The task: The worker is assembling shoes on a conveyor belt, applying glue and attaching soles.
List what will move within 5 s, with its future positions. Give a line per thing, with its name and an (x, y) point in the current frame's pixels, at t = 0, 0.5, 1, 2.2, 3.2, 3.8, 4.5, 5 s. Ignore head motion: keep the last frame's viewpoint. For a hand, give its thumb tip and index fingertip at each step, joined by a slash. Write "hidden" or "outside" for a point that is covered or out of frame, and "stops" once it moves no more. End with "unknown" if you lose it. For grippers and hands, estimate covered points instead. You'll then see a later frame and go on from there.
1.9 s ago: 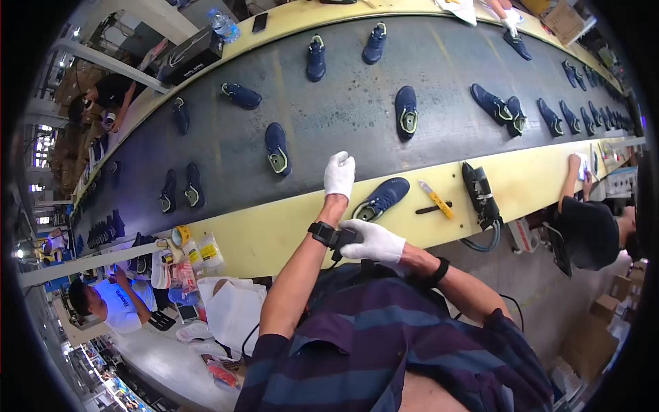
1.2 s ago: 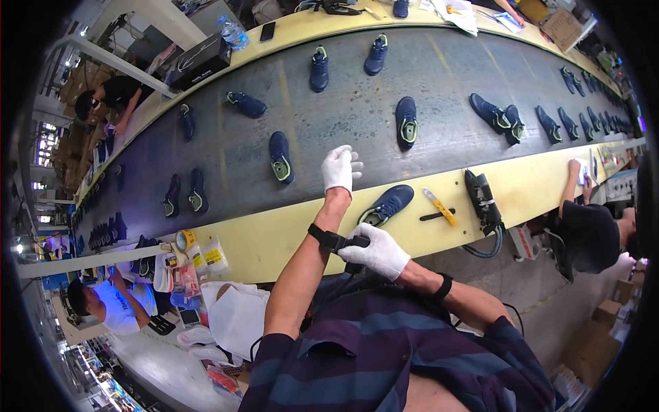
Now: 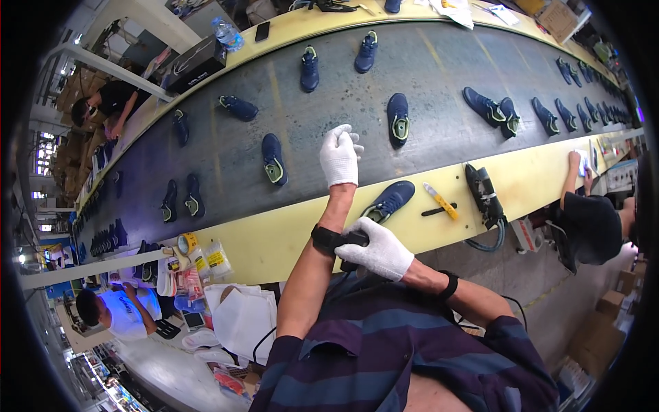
navy sneaker with green lining: (389, 202) (389, 202) (389, 202) (391, 204) (396, 187) (400, 190) (406, 187) (414, 186)
left hand: (344, 135)/(347, 127) (349, 145)/(354, 140) (440, 250)/(436, 239) (379, 234)/(365, 205) (384, 214)/(375, 205) (389, 215)/(376, 206) (391, 218)/(384, 208) (399, 212)/(387, 204)
right hand: (340, 249)/(347, 239) (364, 233)/(365, 217) (411, 150)/(405, 150) (390, 222)/(400, 211) (375, 197)/(385, 200) (397, 210)/(399, 204) (389, 205)/(391, 202) (400, 206)/(404, 200)

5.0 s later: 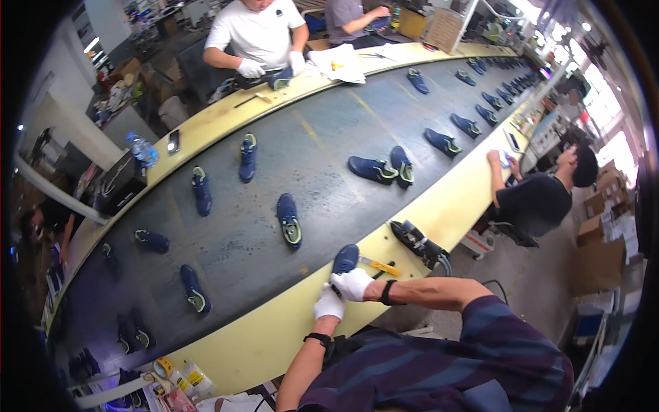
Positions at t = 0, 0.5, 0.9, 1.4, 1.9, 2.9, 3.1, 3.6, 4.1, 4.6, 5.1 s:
navy sneaker with green lining: (345, 265) (334, 280) (326, 282) (319, 283) (317, 282) (314, 281) (315, 281) (318, 280) (325, 278) (330, 280) (349, 295)
left hand: (341, 292)/(328, 288) (336, 295)/(321, 289) (328, 298)/(314, 296) (325, 297)/(319, 296) (325, 293)/(320, 294) (328, 299)/(312, 301) (330, 300)/(312, 300) (328, 299)/(307, 292) (316, 297)/(316, 293) (330, 288)/(331, 285) (326, 289)/(339, 296)
right hand: (338, 288)/(340, 282) (338, 284)/(335, 280) (325, 294)/(323, 286) (322, 295)/(320, 289) (323, 294)/(321, 289) (334, 299)/(329, 293) (335, 304)/(330, 297) (332, 309)/(332, 304) (320, 288)/(332, 287) (341, 296)/(340, 296) (393, 234)/(401, 220)

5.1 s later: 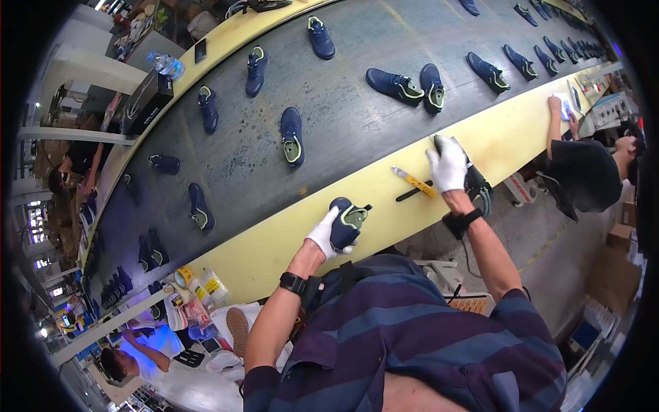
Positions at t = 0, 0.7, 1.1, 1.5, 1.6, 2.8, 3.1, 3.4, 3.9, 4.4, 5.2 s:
navy sneaker with green lining: (347, 222) (366, 209) (365, 204) (328, 207) (305, 206) (255, 196) (228, 165) stops
navy sneaker with green lining: (292, 136) (292, 136) (292, 136) (292, 136) (292, 136) (292, 136) (292, 136) (292, 136) (286, 134) (374, 189) (382, 177)
black handheld iron with hose: (459, 169) (397, 205) (415, 187) (425, 174) (433, 166) (452, 161) (446, 156) (453, 155) (448, 144) (477, 148) (513, 167)
left hand: (339, 205)/(353, 216) (352, 191)/(370, 194) (350, 192)/(372, 195) (318, 197)/(344, 197) (303, 200)/(332, 196) (258, 208)/(278, 201) (223, 197)/(247, 184) (259, 177)/(274, 181) (300, 153)/(288, 147) (360, 219)/(345, 195) (360, 211)/(350, 204)
right hand: (426, 154)/(436, 140) (383, 231)/(396, 214) (395, 205)/(416, 196) (405, 180)/(420, 173) (415, 170)/(429, 163) (440, 152)/(451, 151) (440, 152)/(450, 151) (447, 153)/(457, 152) (442, 147)/(452, 147) (456, 128)/(464, 135) (348, 198)/(352, 198)

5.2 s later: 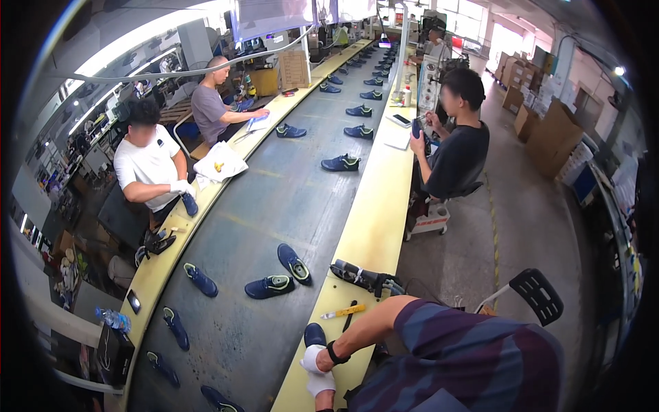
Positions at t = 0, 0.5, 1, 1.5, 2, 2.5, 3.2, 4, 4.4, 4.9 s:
navy sneaker with green lining: (314, 340) (315, 340) (315, 341) (315, 339) (315, 339) (316, 338) (322, 330) (293, 361) (294, 361) (303, 364)
left hand: (327, 367)/(317, 368) (329, 367)/(322, 368) (327, 366)/(317, 367) (329, 364)/(319, 369) (329, 364)/(319, 369) (328, 363)/(319, 369) (332, 370)/(325, 368) (292, 368)/(300, 358) (299, 372)/(298, 362) (298, 371)/(312, 365)
right hand: (309, 367)/(312, 365) (312, 367)/(314, 364) (319, 365)/(317, 361) (317, 362)/(315, 358) (320, 364)/(315, 359) (323, 362)/(322, 360) (321, 369)/(321, 365) (324, 353)/(318, 345) (319, 362)/(319, 354) (322, 363)/(331, 359)

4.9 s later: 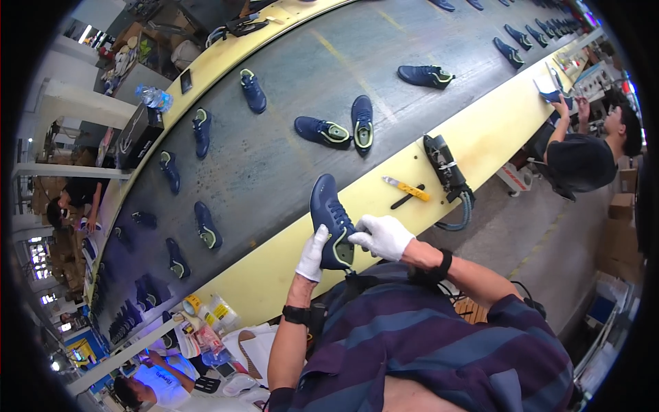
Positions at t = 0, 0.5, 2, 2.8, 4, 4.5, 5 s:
navy sneaker with green lining: (333, 222) (341, 233) (348, 220) (373, 207) (238, 188) stops
navy sneaker with green lining: (322, 132) (322, 132) (322, 132) (322, 132) (311, 127) (327, 160) (375, 192)
black handheld iron with hose: (446, 167) (445, 160) (407, 189) (412, 204) (469, 157) stops
left hand: (321, 226)/(338, 226) (338, 229)/(335, 234) (341, 205)/(359, 224) (361, 192)/(382, 203) (243, 221)/(268, 209) (330, 218)/(319, 210) (369, 223)/(355, 200)
right hand: (353, 235)/(363, 236) (438, 150)/(448, 137) (396, 203)/(406, 193) (401, 222)/(415, 209) (333, 136)/(333, 116) (328, 172)/(343, 162) (381, 211)/(385, 202)

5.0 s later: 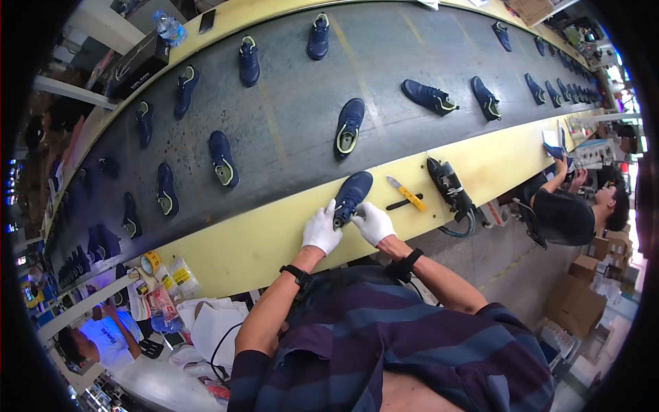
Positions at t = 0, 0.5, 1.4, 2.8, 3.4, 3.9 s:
navy sneaker with green lining: (351, 198) (354, 195) (353, 200) (345, 222) (337, 221) (357, 211)
black handheld iron with hose: (449, 187) (449, 187) (449, 187) (449, 187) (454, 186) (404, 212)
left hand: (337, 225)/(330, 199) (336, 224)/(325, 211) (327, 222)/(327, 208) (314, 215)/(341, 228) (319, 206)/(341, 216) (345, 194)/(364, 198)
right hand: (352, 218)/(358, 210) (326, 211)/(330, 209) (360, 217)/(359, 209) (357, 256)/(353, 251) (446, 169)/(456, 162) (392, 231)/(404, 217)

